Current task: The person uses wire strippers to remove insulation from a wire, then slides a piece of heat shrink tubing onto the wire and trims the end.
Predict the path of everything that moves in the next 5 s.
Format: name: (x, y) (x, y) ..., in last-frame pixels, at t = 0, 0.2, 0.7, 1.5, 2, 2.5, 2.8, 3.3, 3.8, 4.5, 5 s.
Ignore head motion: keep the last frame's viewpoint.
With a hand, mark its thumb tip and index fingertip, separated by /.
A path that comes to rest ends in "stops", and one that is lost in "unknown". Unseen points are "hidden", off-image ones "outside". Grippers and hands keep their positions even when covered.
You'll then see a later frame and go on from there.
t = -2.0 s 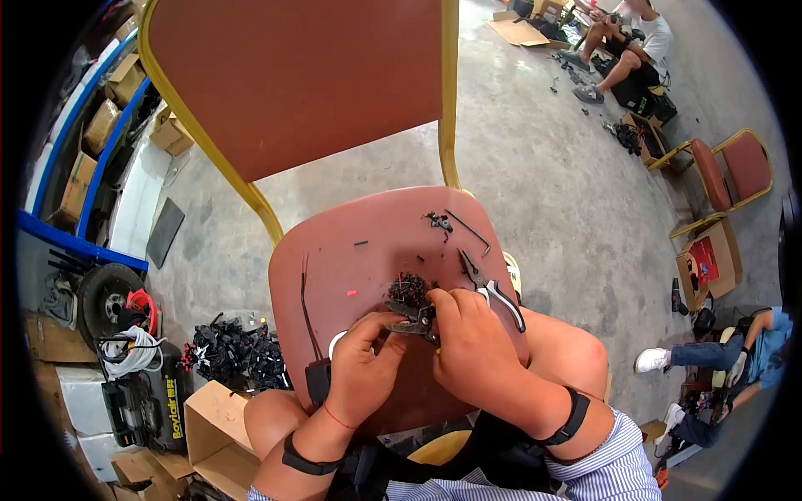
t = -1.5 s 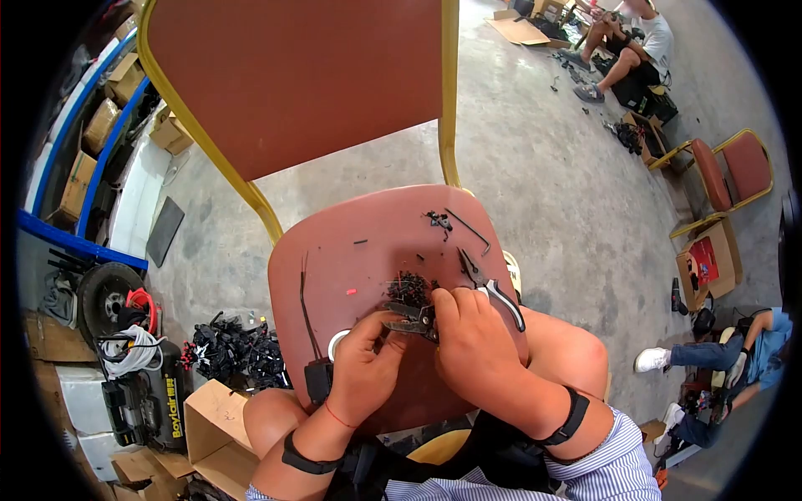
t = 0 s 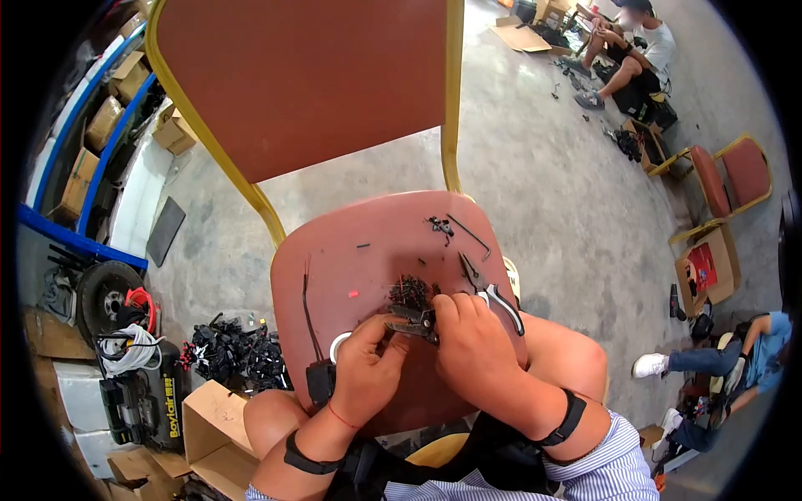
right hand: (443, 329)/(441, 313) (444, 330)/(443, 319) (448, 333)/(447, 318) (444, 340)/(447, 330) (441, 341)/(446, 332) (442, 343)/(445, 334) (442, 344)/(446, 332) (440, 349)/(446, 336) (443, 350)/(451, 336) (440, 344)/(446, 334) (449, 339)/(452, 329)

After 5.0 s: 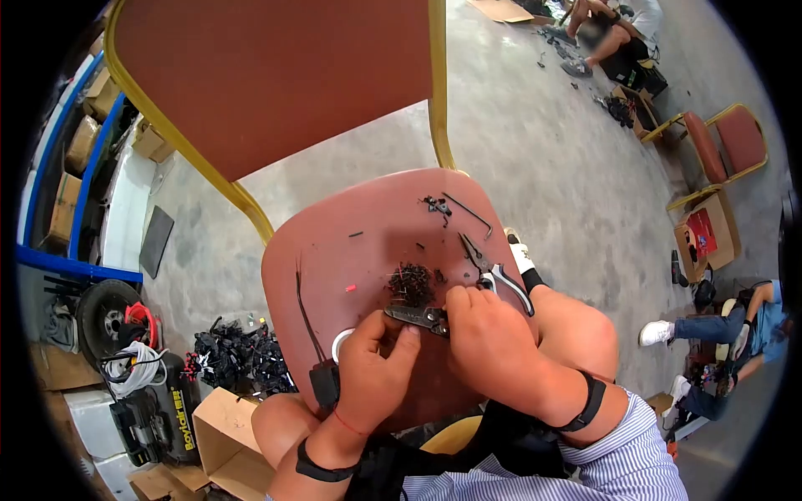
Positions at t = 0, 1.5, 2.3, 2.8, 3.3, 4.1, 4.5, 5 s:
left hand: (413, 328)/(411, 326) (411, 328)/(413, 317) (408, 321)/(412, 312) stops
right hand: (457, 328)/(460, 317) (454, 313)/(452, 290) (450, 329)/(448, 300) (452, 333)/(449, 307) (466, 322)/(449, 307) (449, 321)/(441, 278) (443, 313)/(437, 281) (445, 314)/(440, 284)

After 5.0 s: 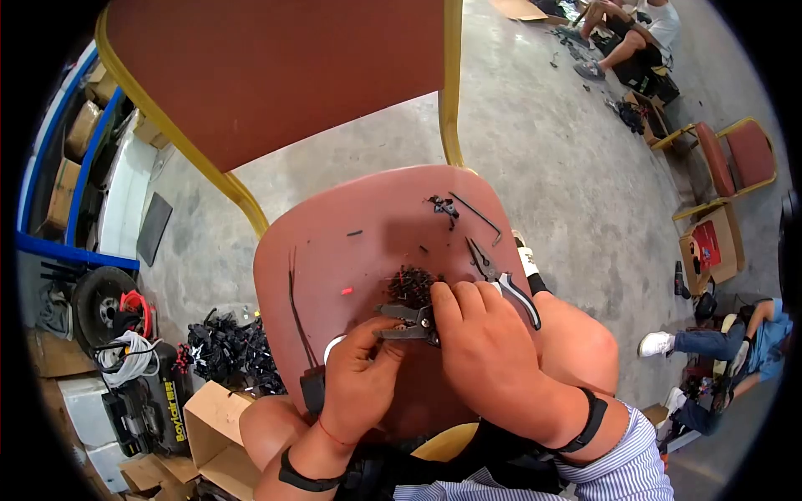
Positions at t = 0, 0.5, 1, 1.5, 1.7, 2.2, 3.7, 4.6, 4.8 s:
right hand: (447, 326)/(444, 294) (445, 327)/(445, 308) (444, 328)/(447, 318) (448, 334)/(451, 320) (449, 333)/(453, 318) (446, 341)/(451, 326) (460, 328)/(457, 299) (450, 330)/(451, 309) (450, 331)/(451, 310)

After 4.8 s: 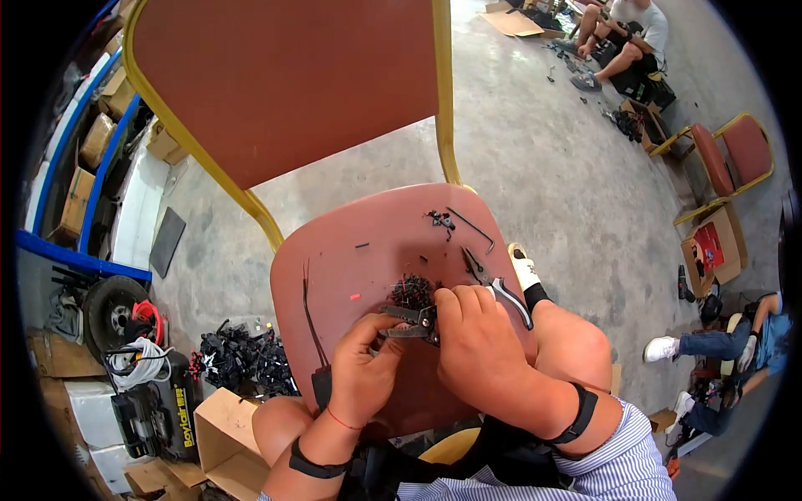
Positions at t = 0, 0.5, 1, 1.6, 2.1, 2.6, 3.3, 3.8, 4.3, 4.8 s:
right hand: (445, 327)/(445, 308) (443, 326)/(445, 314) (443, 321)/(445, 310) (437, 324)/(437, 309) (438, 326)/(437, 307) (441, 326)/(440, 313) (440, 346)/(447, 334) (440, 347)/(447, 336) (443, 341)/(450, 331) (444, 334)/(441, 307)

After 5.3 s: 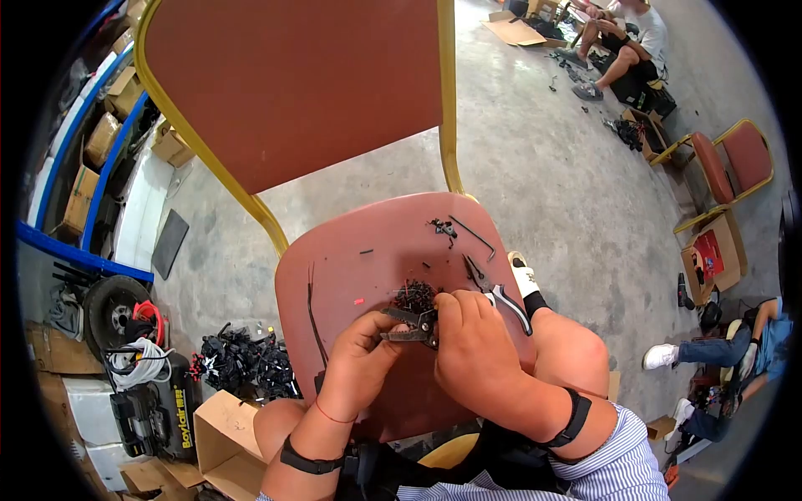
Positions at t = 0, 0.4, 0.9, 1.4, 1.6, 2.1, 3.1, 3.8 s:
thin black wire: (380, 339) (381, 338) (384, 336) (385, 333) (387, 330) stops
right hand: (444, 331)/(443, 309) (444, 326)/(443, 301) (446, 324)/(443, 296) (445, 322)/(445, 305) (445, 324)/(444, 307) (445, 325)/(446, 310) (441, 321)/(437, 299) (442, 321)/(437, 290)

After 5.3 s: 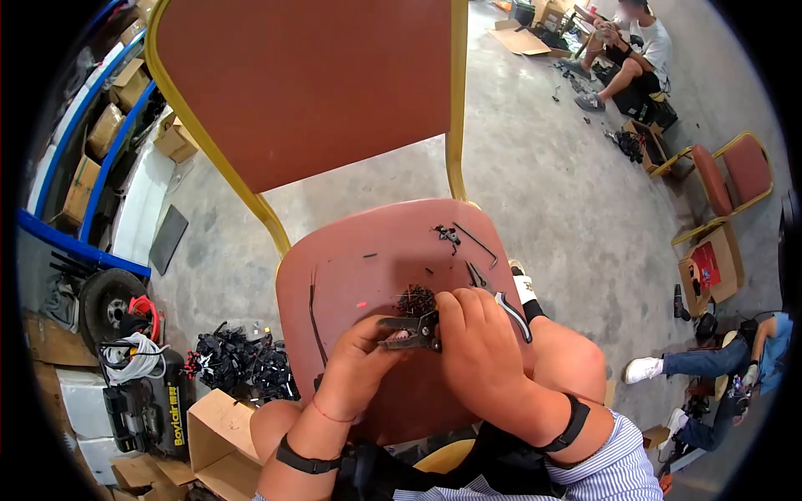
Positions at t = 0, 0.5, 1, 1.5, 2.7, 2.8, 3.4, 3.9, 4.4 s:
right hand: (447, 327)/(445, 298) (446, 329)/(444, 302) (447, 332)/(448, 314) (447, 336)/(451, 328) (449, 349)/(452, 336) (449, 346)/(452, 333) (446, 334)/(446, 324) (450, 335)/(446, 306) (445, 334)/(449, 326)

